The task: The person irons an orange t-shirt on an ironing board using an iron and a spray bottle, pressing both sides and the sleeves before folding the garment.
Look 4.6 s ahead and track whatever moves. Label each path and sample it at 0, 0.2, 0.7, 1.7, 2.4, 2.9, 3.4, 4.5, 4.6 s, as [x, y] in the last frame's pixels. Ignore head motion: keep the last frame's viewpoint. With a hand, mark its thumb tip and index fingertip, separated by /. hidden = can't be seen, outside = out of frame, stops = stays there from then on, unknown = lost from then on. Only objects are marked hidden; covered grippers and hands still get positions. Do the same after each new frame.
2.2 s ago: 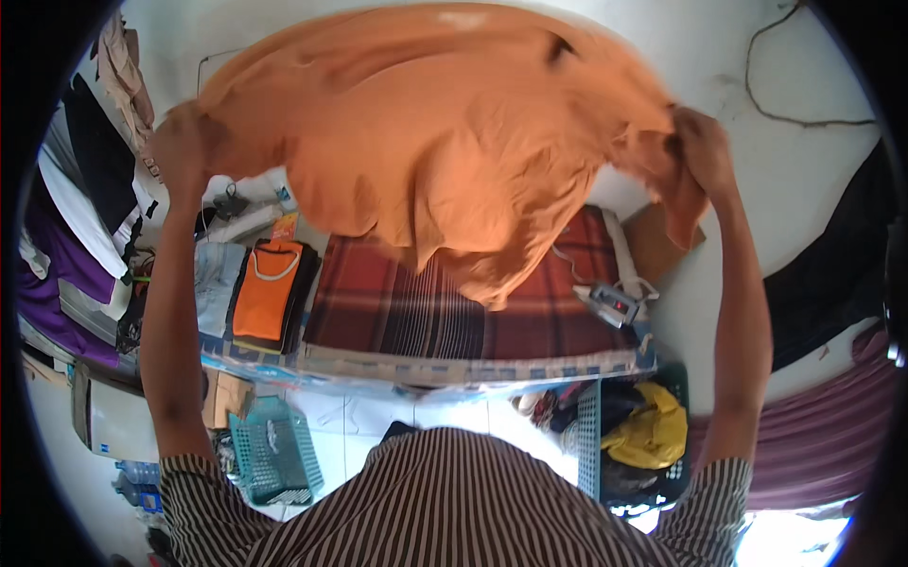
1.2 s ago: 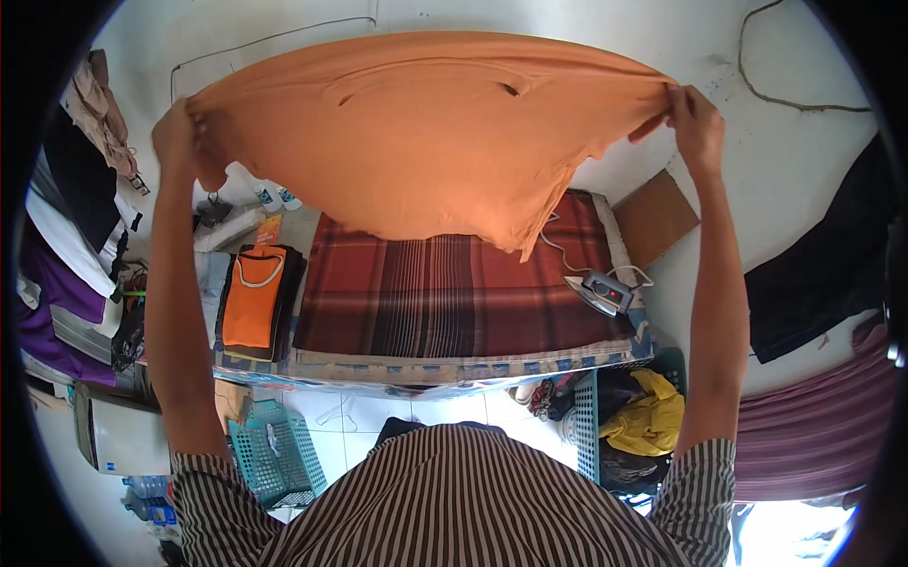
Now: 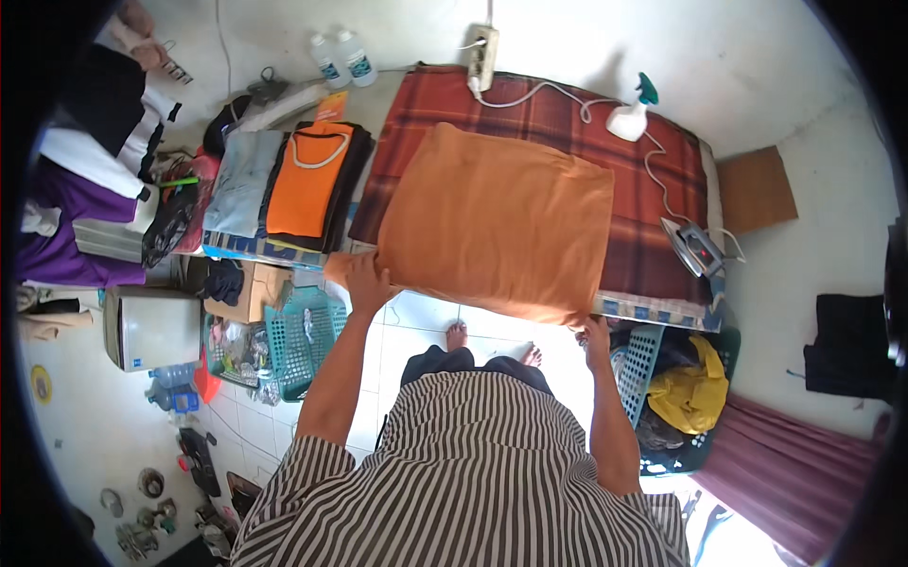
orange t-shirt: [492, 231] [481, 239] [499, 282] [517, 368] [504, 393] [513, 398] [536, 403] [482, 358] [488, 360]
left hand: [379, 271]/[366, 256] [376, 277]/[359, 272] [351, 300]/[349, 310] [299, 303]/[322, 310] [342, 352]/[354, 363] [344, 333]/[339, 345] [379, 289]/[371, 292] [309, 311]/[320, 305] [311, 312]/[325, 311]
right hand: [586, 317]/[584, 314] [585, 319]/[582, 321] [637, 323]/[638, 333] [678, 378]/[681, 358] [604, 428]/[599, 427] [618, 433]/[610, 433] [591, 446]/[586, 451] [650, 375]/[628, 373] [648, 371]/[626, 370]

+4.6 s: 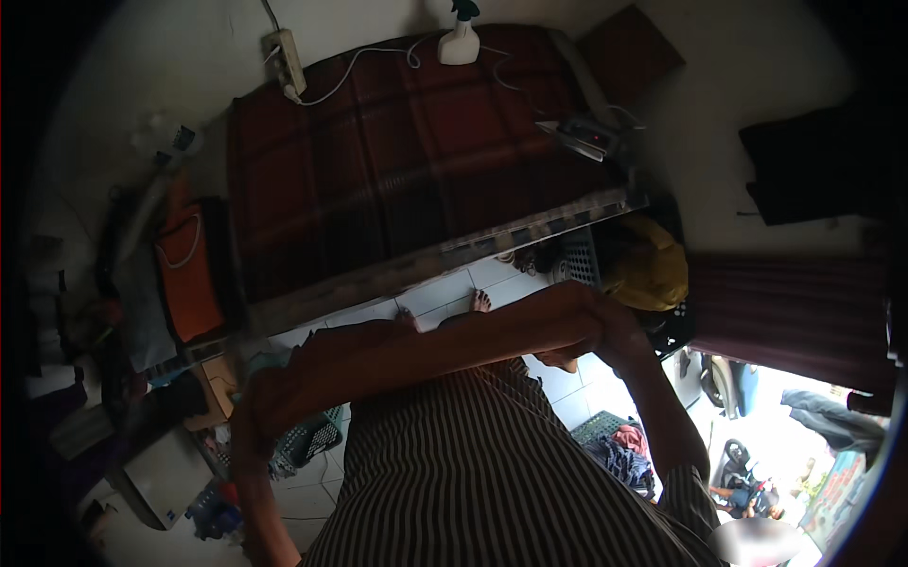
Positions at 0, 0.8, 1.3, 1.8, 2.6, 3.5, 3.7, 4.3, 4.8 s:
orange t-shirt: [421, 354] [453, 343] [446, 341] [441, 342] [440, 342] [415, 332] [438, 348] stops
left hand: [253, 387]/[265, 377] [275, 381]/[297, 373] [288, 381]/[306, 381] [292, 378]/[314, 380] [276, 367]/[294, 360] [251, 372]/[265, 354] [275, 381]/[298, 373] [297, 385]/[315, 378] [278, 380]/[289, 355]
right hand: [591, 292]/[568, 298] [588, 294]/[571, 301] [581, 316]/[566, 327] [581, 319]/[562, 332] [597, 299]/[582, 308] [593, 299]/[570, 299] [585, 316]/[565, 316] [589, 311]/[573, 317] [589, 299]/[571, 301]

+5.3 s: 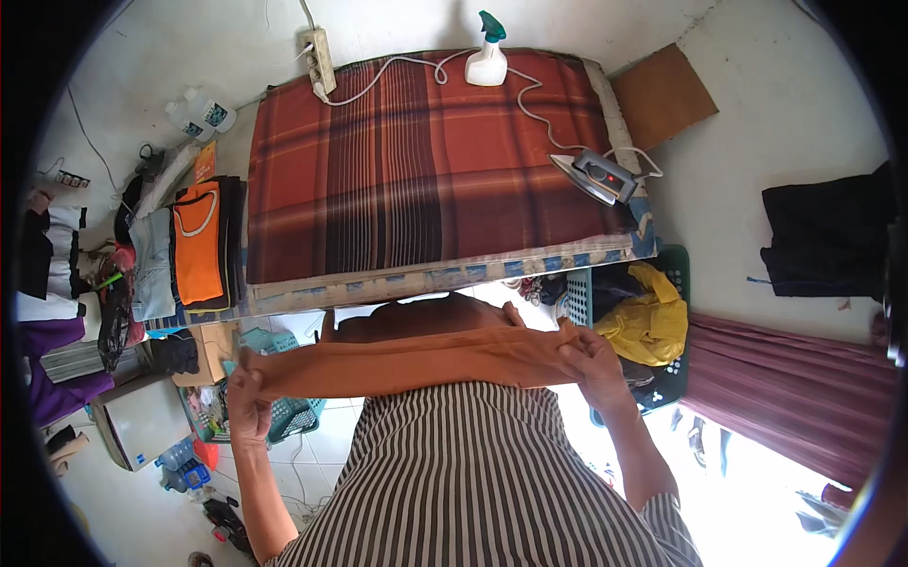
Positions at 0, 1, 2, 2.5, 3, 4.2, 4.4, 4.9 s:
orange t-shirt: [418, 353] [407, 224] [401, 232] stops
grey clothes iron: [597, 176] [597, 176] [589, 178] [468, 217] [469, 188] [489, 151] [489, 128] [438, 122]
left hand: [259, 375]/[265, 359] [287, 164]/[278, 166] [361, 245]/[351, 231] [408, 168]/[405, 136] [410, 161]/[407, 131] [479, 117]/[484, 111] [417, 141]/[422, 122] [311, 186]/[293, 165]
right hand: [566, 347]/[560, 327] [512, 117]/[517, 115] [587, 178]/[601, 164] [467, 227]/[489, 223] [468, 193]/[490, 188] [486, 157]/[508, 163] [488, 134]/[508, 140] [442, 137]/[450, 131]

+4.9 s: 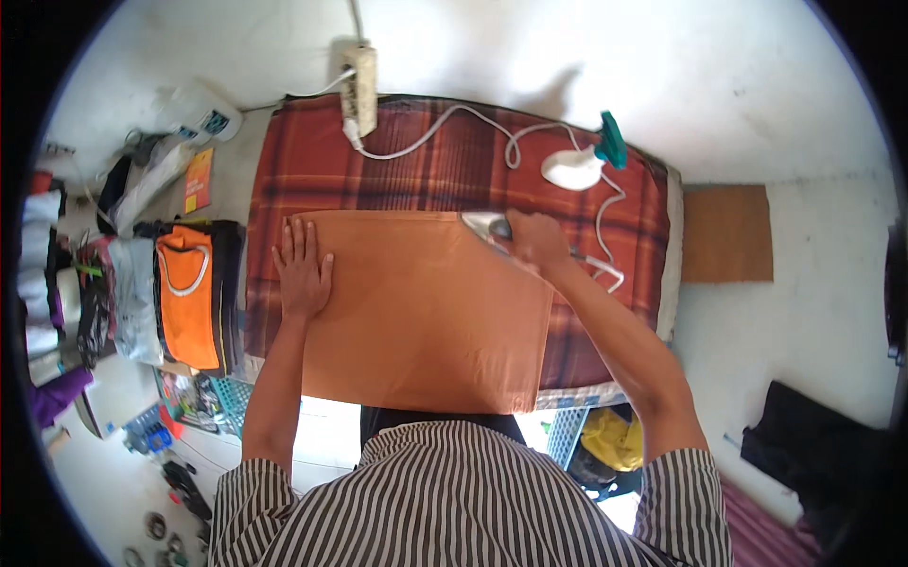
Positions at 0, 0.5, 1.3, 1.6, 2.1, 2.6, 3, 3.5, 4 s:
orange t-shirt: [418, 312] [418, 312] [421, 314] [419, 324] [401, 315] stops
grey clothes iron: [497, 232] [429, 263] [304, 285] [287, 311] [466, 362] [447, 363] [546, 249] [451, 326] [465, 327]
left hand: [324, 253]/[304, 222] [288, 241]/[272, 223] [312, 383]/[314, 388] [311, 386]/[313, 391] [309, 379]/[294, 379] [375, 348]/[340, 338] [371, 350]/[338, 339] [368, 351]/[335, 340] [416, 509]/[412, 509]
right hand: [493, 242]/[504, 232] [432, 260]/[445, 242] [313, 281]/[321, 263] [301, 316]/[304, 292] [483, 375]/[479, 370] [453, 360]/[460, 336] [530, 233]/[543, 217] [443, 314]/[450, 289] [464, 300]/[468, 280]

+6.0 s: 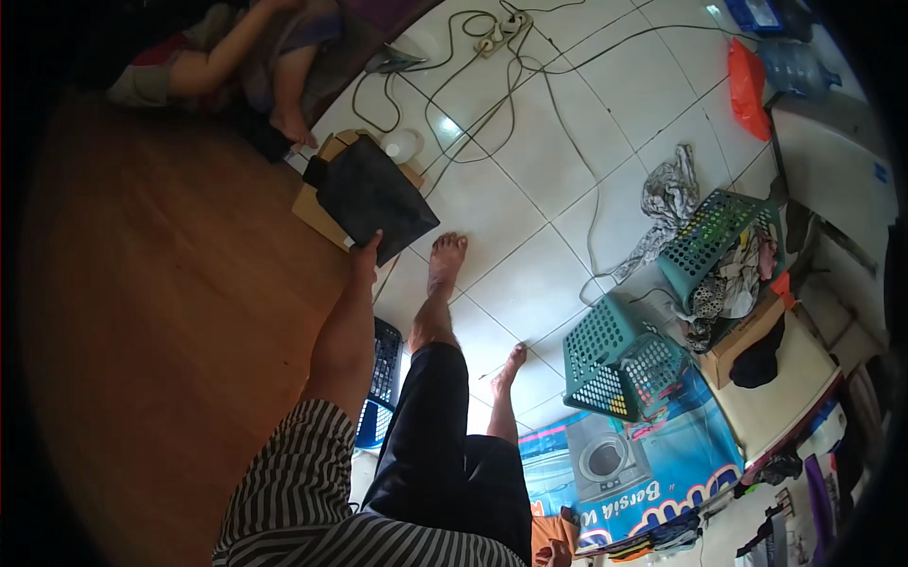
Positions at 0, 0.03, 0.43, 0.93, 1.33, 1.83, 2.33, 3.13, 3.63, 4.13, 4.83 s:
grey clothes iron: hidden hidden hidden outside outside outside outside outside [561, 565] [569, 556] [544, 556]
flat black folding board: [375, 197] [375, 200] [362, 213] [535, 356] [635, 529] [679, 561] [673, 555] stops
left hand: [381, 231]/[369, 242] [382, 231]/[370, 241] [356, 230]/[363, 226] [497, 350]/[496, 313] [638, 527]/[639, 510] [693, 559]/[692, 550] [701, 528]/[709, 519] [571, 535]/[582, 531] [577, 533]/[578, 531] [579, 540]/[587, 539] [569, 545]/[584, 543]
right hand: [547, 529]/[543, 530] [548, 531]/[544, 532] [533, 525]/[529, 525] [481, 501]/[477, 497] [449, 512]/[444, 508] [489, 520]/[483, 515] [493, 531]/[491, 524] [564, 566]/[564, 562] [557, 564]/[562, 558] [572, 554]/[573, 550] [537, 555]/[542, 551]

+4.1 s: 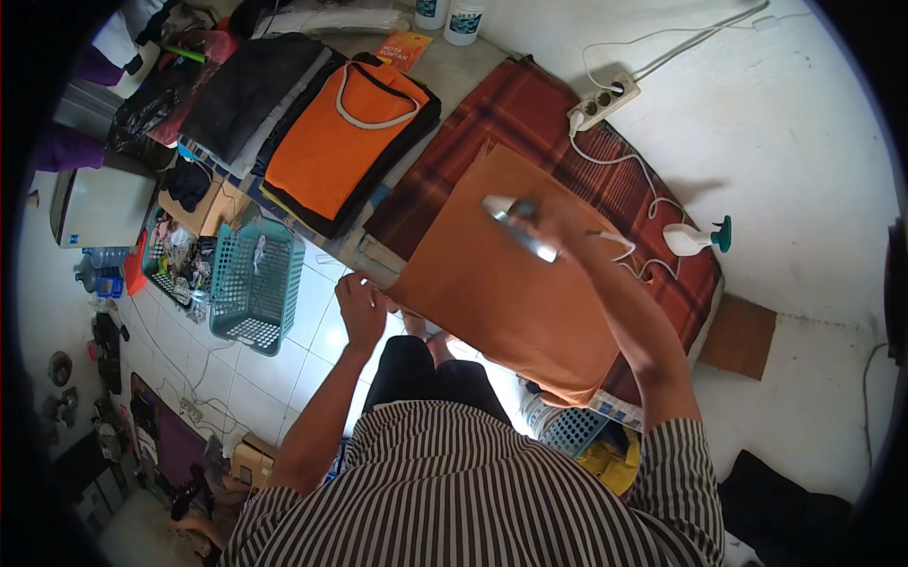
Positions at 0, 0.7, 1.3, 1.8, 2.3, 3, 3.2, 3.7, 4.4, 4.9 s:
orange t-shirt: [508, 276] [524, 274] [524, 274] [524, 274] [524, 274] [524, 274] [524, 274] [521, 277] [516, 274] [490, 260]
grey clothes iron: [521, 227] [515, 298] [585, 280] [613, 296] [570, 307] [649, 363] [662, 362] stops
left hand: [375, 290]/[366, 277] [432, 277]/[424, 242] [475, 248]/[452, 215] [470, 246]/[449, 214] unknown
right hand: [512, 222]/[522, 208] [508, 316]/[511, 299] [582, 283]/[589, 274] [612, 298]/[622, 287] [565, 319]/[572, 303] [644, 380]/[648, 364] [653, 378]/[662, 363] [566, 394]/[569, 393] [561, 379]/[565, 360] [563, 304]/[567, 287]

